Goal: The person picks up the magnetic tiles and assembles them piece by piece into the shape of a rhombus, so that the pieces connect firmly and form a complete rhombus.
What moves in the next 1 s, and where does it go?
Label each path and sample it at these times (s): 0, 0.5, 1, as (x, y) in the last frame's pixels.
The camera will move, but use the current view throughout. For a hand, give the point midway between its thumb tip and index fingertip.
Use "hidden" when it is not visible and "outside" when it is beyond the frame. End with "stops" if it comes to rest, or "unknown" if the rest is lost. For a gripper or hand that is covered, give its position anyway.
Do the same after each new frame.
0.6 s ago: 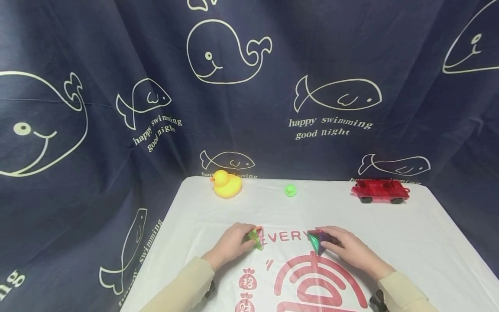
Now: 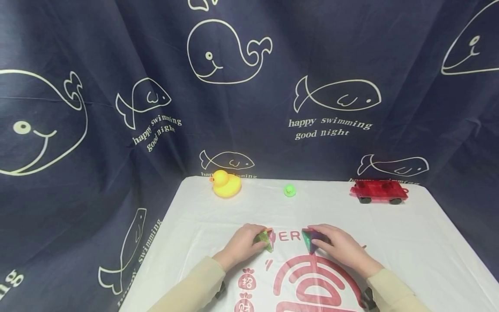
yellow-green and red magnetic tile pyramid: (266, 239) (278, 239) (284, 238)
purple and green magnetic tile pyramid: (311, 240) (305, 239) (298, 238)
left hand: (272, 237) (284, 237) (290, 238)
right hand: (315, 237) (306, 235) (299, 234)

